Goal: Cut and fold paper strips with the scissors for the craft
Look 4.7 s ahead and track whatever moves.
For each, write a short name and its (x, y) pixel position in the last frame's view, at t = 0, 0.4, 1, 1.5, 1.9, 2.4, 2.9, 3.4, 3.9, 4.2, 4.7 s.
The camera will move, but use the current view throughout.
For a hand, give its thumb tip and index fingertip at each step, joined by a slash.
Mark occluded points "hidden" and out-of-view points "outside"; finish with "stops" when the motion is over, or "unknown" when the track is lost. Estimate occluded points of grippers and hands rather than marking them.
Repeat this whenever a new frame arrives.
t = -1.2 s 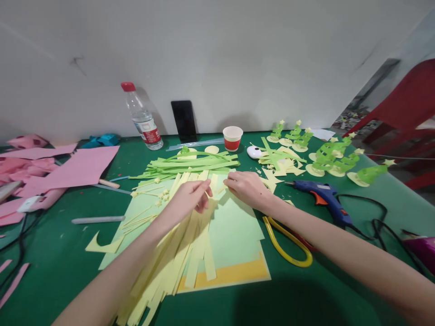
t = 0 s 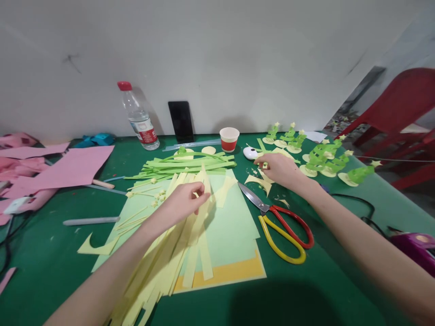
pale yellow paper strip: (204, 192) (218, 198) (236, 205) (231, 210) (226, 194) (239, 193) (238, 197) (244, 192) (245, 187) (240, 216) (235, 220)
left hand: (211, 194)/(202, 203) (218, 192)/(223, 199) (202, 192)/(220, 169) (229, 207)/(224, 214) (212, 184)/(206, 189) (215, 198)/(213, 193) (217, 200)/(214, 196) (216, 196)/(211, 194) (215, 193)/(212, 192) (226, 215)/(230, 217) (229, 208)/(235, 221)
right hand: (258, 170)/(256, 170) (233, 175)/(224, 194) (230, 206)/(235, 210) (236, 220)/(239, 227) (242, 213)/(243, 216) (269, 191)/(275, 207) (272, 195)/(283, 213) (281, 190)/(286, 211) (273, 184)/(274, 203) (248, 232)/(242, 222) (238, 233)/(243, 247)

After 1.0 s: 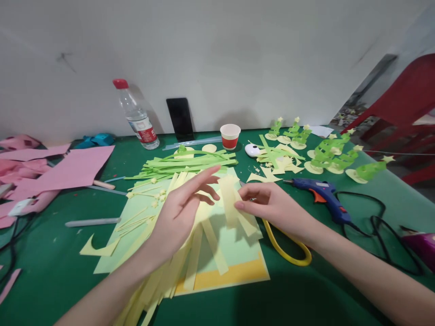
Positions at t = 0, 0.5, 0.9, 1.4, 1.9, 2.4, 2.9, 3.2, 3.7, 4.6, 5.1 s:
pale yellow paper strip: (237, 207) (231, 213) (226, 197) (239, 196) (238, 201) (245, 195) (246, 189) (241, 219) (236, 224) (240, 237) (249, 238)
left hand: (200, 194)/(220, 169) (229, 210)/(224, 218) (210, 186)/(204, 192) (213, 201)/(211, 196) (215, 204)/(212, 200) (215, 200)/(209, 198) (214, 196)/(210, 195) (226, 218)/(230, 221) (229, 211)/(235, 224) (230, 223)/(216, 244) (231, 220)/(224, 241)
right hand: (231, 209)/(236, 213) (237, 224)/(241, 231) (243, 217)/(244, 219) (272, 195)/(279, 213) (276, 199)/(288, 220) (286, 193)/(291, 217) (276, 186)/(278, 207) (250, 237)/(243, 225) (239, 238)/(245, 253) (235, 246)/(240, 253) (234, 228)/(239, 236)

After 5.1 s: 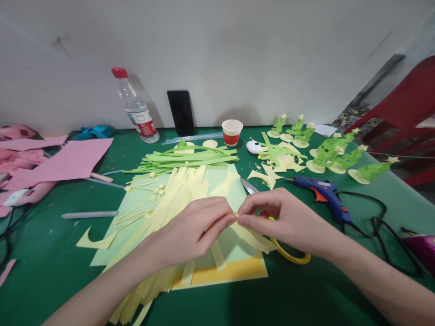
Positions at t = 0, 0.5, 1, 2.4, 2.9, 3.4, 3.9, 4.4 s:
scissors with red and yellow handles: (273, 220) (273, 220) (273, 220) (273, 220) (273, 220) (273, 220) (274, 214) (291, 210)
pale yellow paper strip: (250, 235) (245, 222) (240, 215) (237, 211) (240, 197) (251, 199) (239, 187) (219, 174)
left hand: (232, 216)/(224, 237) (230, 208)/(237, 214) (221, 202)/(223, 210) (243, 225)/(262, 224) (244, 203)/(252, 225) (247, 207)/(250, 236) (234, 197)/(240, 217) (213, 187)/(216, 205)
right hand: (235, 224)/(239, 232) (240, 209)/(239, 215) (254, 209)/(254, 222) (250, 180)/(253, 202) (256, 172)/(247, 184) (261, 178)/(255, 187) (281, 227)/(272, 207) (295, 214)/(281, 210)

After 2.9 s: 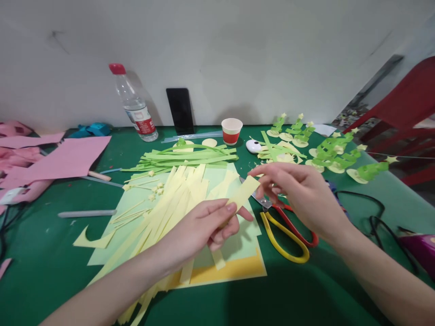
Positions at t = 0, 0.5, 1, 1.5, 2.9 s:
scissors with red and yellow handles: (273, 215) (273, 215) (273, 213) (291, 209) hidden
pale yellow paper strip: (240, 197) (250, 198) (238, 185) (219, 173) (210, 162)
left hand: (244, 202)/(251, 225) (246, 206)/(250, 235) (234, 196)/(239, 216) (212, 186)/(215, 204) (206, 181)/(205, 204)
right hand: (256, 171)/(246, 183) (261, 177)/(255, 186) (280, 226)/(271, 206) (294, 213)/(281, 209) unknown

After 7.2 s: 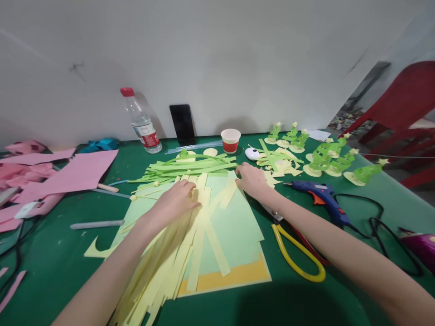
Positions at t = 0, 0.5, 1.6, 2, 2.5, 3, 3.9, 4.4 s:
pale yellow paper strip: (216, 246) (213, 240) (240, 228) (227, 200) (232, 199) (227, 212) stops
left hand: (201, 202)/(198, 193) (199, 203)/(201, 186) (229, 216)/(234, 211) (217, 190)/(214, 186) (228, 205)/(232, 216) (225, 218)/(201, 235) (232, 219)/(197, 233) (230, 216)/(195, 230)
right hand: (234, 178)/(236, 173) (212, 198)/(215, 197) (222, 197)/(211, 202) (230, 202)/(232, 211) (239, 198)/(236, 201) (241, 206)/(245, 219) (244, 210)/(244, 221) (244, 205)/(246, 213)

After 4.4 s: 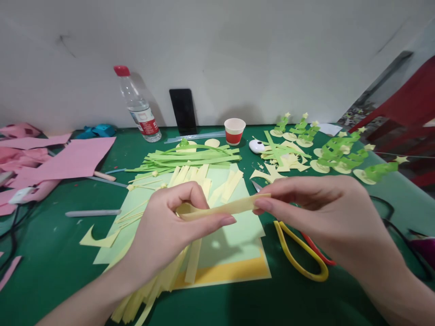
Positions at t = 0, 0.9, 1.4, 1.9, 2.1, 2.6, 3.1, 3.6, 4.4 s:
pale yellow paper strip: (230, 207) (244, 185) (246, 202) (246, 235) (237, 235) (266, 241) (260, 243) (239, 232) (231, 201)
left hand: (233, 213)/(192, 227) (206, 184)/(209, 210) (203, 195)/(188, 223) (230, 222)/(205, 248) (235, 233)/(209, 253) (218, 202)/(210, 228) (225, 208)/(208, 233) (231, 213)/(221, 237) (222, 199)/(228, 207)
right hand: (250, 202)/(252, 212) (276, 180)/(289, 189) (279, 217)/(307, 216) (257, 237)/(247, 234) (233, 241)/(233, 254) (241, 229)/(249, 256) (237, 234)/(244, 262) (228, 227)/(237, 240) (233, 200)/(230, 202)

